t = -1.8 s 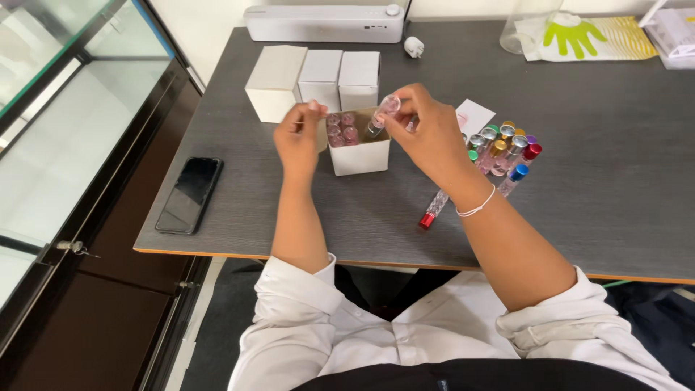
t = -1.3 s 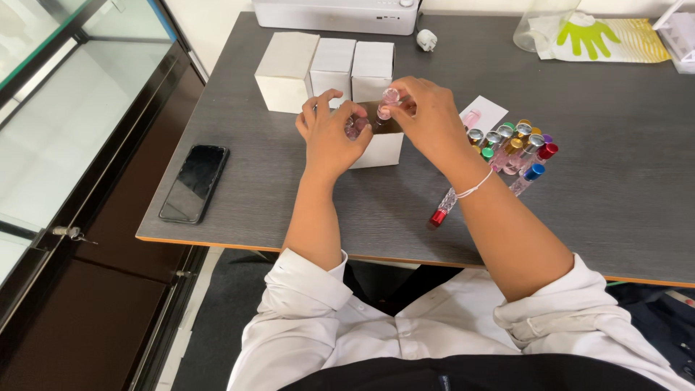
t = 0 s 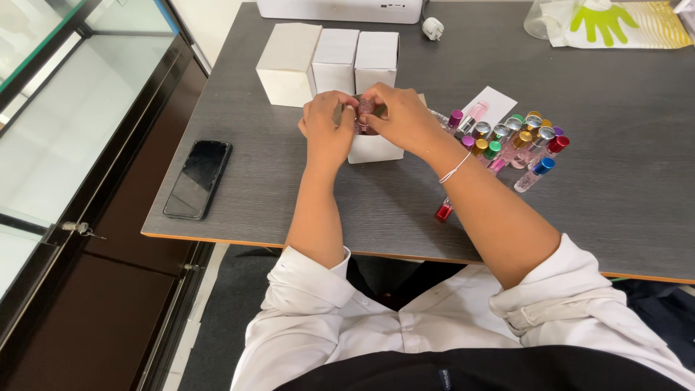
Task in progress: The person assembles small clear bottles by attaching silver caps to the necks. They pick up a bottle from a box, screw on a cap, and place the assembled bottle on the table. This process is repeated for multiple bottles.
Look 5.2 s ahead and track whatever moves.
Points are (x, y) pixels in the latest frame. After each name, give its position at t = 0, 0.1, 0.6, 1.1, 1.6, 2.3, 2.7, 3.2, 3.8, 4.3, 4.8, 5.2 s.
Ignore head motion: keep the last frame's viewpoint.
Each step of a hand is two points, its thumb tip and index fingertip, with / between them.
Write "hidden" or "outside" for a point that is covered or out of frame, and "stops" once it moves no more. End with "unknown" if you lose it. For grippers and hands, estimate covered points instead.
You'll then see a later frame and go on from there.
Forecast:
clear pinkish bottle with silver spray nozzle: (535, 150) (535, 150) (535, 150) (535, 150) (535, 150) (535, 150) (538, 151) (581, 68) (473, 72) (478, 89) (450, 64) (448, 72)
shiny silver cap: (545, 136) (545, 136) (545, 136) (545, 136) (545, 136) (545, 136) (547, 138) (602, 42) (489, 40) (488, 72) (456, 38) (456, 42)
left hand: (349, 113)/(358, 109) (352, 112)/(356, 110) (353, 102)/(355, 110) (330, 96)/(343, 102) (348, 91)/(349, 104) (336, 90)/(352, 106) (337, 90)/(352, 106) (450, 112)/(450, 105) (487, 84)/(460, 78) (491, 93)/(483, 100) (457, 70)/(459, 82) (464, 75)/(447, 82)
right hand: (362, 120)/(364, 102) (363, 121)/(367, 101) (380, 97)/(375, 90) (382, 96)/(375, 92) (483, 70)/(518, 102) (557, 132)/(558, 130) (543, 150)/(553, 141) (615, 27)/(633, 16) (469, 24)/(469, 16) (481, 55)/(451, 29) (465, 32)/(466, 20) (456, 41)/(459, 36)

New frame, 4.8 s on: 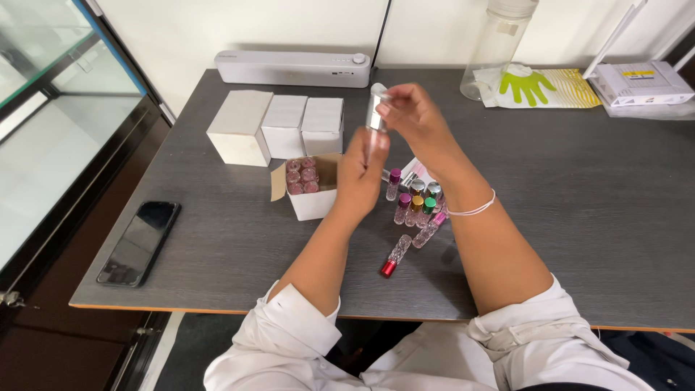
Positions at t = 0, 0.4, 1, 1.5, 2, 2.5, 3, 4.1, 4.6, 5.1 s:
clear pinkish bottle with silver spray nozzle: (374, 133) (373, 139) (375, 142) (370, 137) (380, 138) (367, 132) (378, 147) (360, 156) (361, 147) (371, 142)
shiny silver cap: (378, 111) (379, 113) (378, 113) (377, 112) (380, 109) (376, 109) (409, 84) (379, 189) (381, 169) (396, 180)
left hand: (380, 139)/(386, 148) (386, 143)/(374, 147) (364, 138)/(379, 165) (379, 139)/(375, 145) (369, 134)/(395, 147) (376, 139)/(368, 135) (365, 136)/(394, 158) (328, 136)/(365, 183) (380, 162)/(382, 171) (382, 153)/(379, 182)
right hand: (381, 107)/(385, 96) (376, 114)/(381, 109) (386, 112)/(364, 108) (380, 106)/(368, 104) (384, 103)/(365, 105) (376, 106)/(370, 100) (419, 80)/(402, 70) (349, 153)/(338, 143) (347, 152)/(344, 145) (373, 126)/(360, 130)

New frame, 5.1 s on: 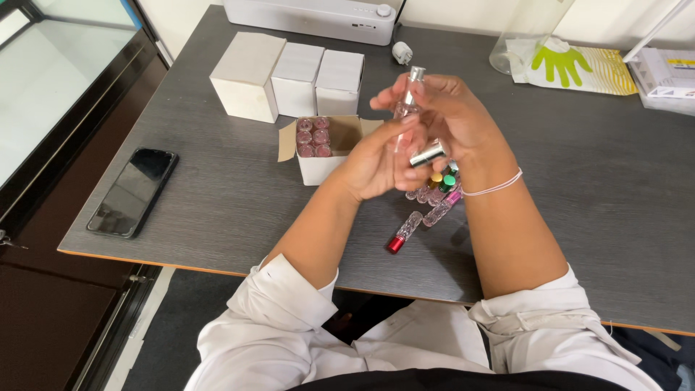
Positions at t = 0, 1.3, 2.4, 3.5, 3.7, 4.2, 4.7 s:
clear pinkish bottle with silver spray nozzle: (406, 106) (406, 95) (418, 104) (410, 112) (407, 123) (413, 120) (401, 102)
shiny silver cap: (428, 153) (375, 96) (434, 137) (414, 162) (417, 170) (424, 151) (370, 100)
left hand: (417, 120)/(409, 153) (415, 113)/(388, 102) (408, 119)/(410, 152) (386, 106)/(391, 159) (389, 112)/(389, 166) (385, 114)/(406, 151) (410, 117)/(394, 122)
right hand: (411, 88)/(394, 91) (404, 83)/(398, 68) (425, 89)/(412, 83) (416, 114)/(400, 89) (414, 124)/(398, 100) (405, 117)/(402, 95) (404, 81)/(391, 76)

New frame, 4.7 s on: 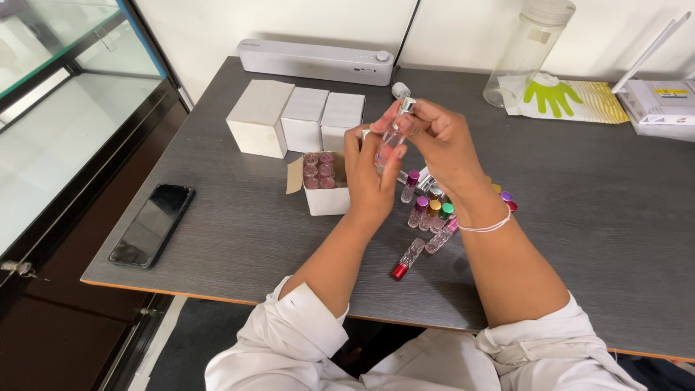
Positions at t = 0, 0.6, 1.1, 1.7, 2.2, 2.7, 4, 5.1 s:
clear pinkish bottle with silver spray nozzle: (393, 136) (401, 148) (415, 140) (404, 130) (408, 148) (409, 131) (413, 126) (404, 126)
shiny silver cap: (366, 135) (413, 182) (426, 163) (378, 132) (421, 179) hidden hidden (407, 160)
left hand: (403, 148)/(389, 153) (376, 141)/(394, 185) (391, 148)/(410, 181) (406, 147)/(398, 156) (382, 147)/(408, 184) (406, 147)/(413, 161) (405, 143)/(416, 160) (377, 135)/(399, 165)
right hand: (392, 118)/(382, 114) (407, 136)/(392, 121) (419, 145)/(405, 133) (404, 113)/(395, 111) (412, 132)/(400, 131) (412, 115)/(405, 122) (417, 106)/(407, 117) (411, 109)/(406, 113)

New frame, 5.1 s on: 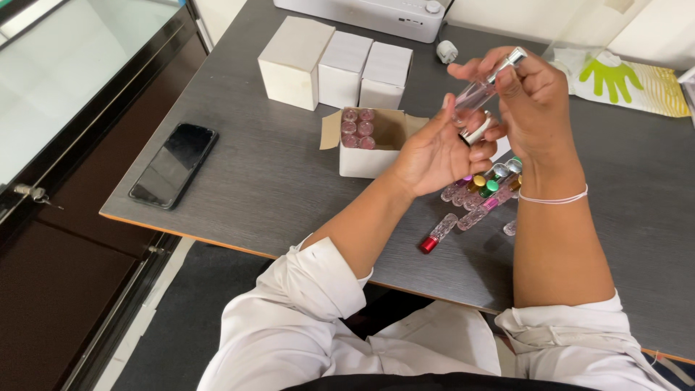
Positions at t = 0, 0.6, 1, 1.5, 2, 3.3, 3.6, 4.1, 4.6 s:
clear pinkish bottle with silver spray nozzle: (482, 88) (485, 115) (467, 141) (464, 159) (467, 156) (461, 144) (462, 143) (464, 148) (456, 148)
shiny silver cap: (478, 128) (457, 156) (445, 172) (442, 196) (432, 184) (464, 162) (461, 167) (455, 177) (454, 180)
left hand: (450, 95)/(466, 132) (466, 133)/(479, 143) (431, 131)/(438, 177) (436, 164)/(445, 194) (437, 165)/(447, 192) (450, 160)/(455, 167) (444, 156)/(451, 162) (437, 139)/(448, 180) (454, 159)/(451, 159)
right hand: (500, 68)/(483, 73) (511, 100)/(494, 91) (488, 130)/(473, 120) (483, 157)/(465, 140) (485, 156)/(480, 149) (470, 129)/(457, 134) (469, 129)/(453, 134) (481, 133)/(462, 135) (479, 126)/(459, 131)

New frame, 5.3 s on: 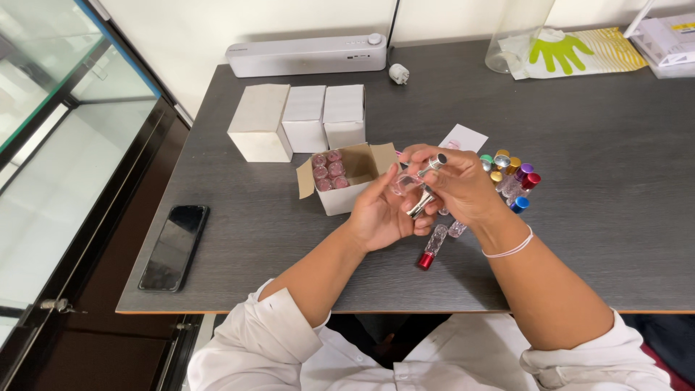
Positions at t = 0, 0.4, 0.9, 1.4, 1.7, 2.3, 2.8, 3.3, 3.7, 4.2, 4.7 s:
clear pinkish bottle with silver spray nozzle: (414, 178) (422, 167) (419, 179) (420, 171) (419, 166) (424, 171) (422, 164) (423, 166) (419, 173) (422, 167) (424, 167)
shiny silver cap: (420, 203) (411, 191) (418, 197) (424, 203) (413, 191) (417, 200) (416, 192) (421, 197) (424, 200) (417, 195) (420, 197)
left hand: (391, 164)/(408, 209) (406, 172)/(420, 185) (391, 171)/(427, 195) (398, 169)/(422, 205) (402, 170)/(423, 185) (397, 165)/(440, 186) (406, 175)/(430, 184) (426, 185)/(427, 186) (394, 167)/(423, 204) (410, 177)/(424, 187) (401, 164)/(439, 185)
right hand: (424, 176)/(411, 156) (433, 160)/(426, 148) (430, 170)/(423, 160) (420, 163)/(410, 155) (421, 158)/(414, 149) (430, 149)/(417, 151) (433, 150)/(419, 150) (439, 140)/(420, 143) (431, 156)/(416, 162) (430, 147)/(411, 156) (437, 145)/(422, 153)

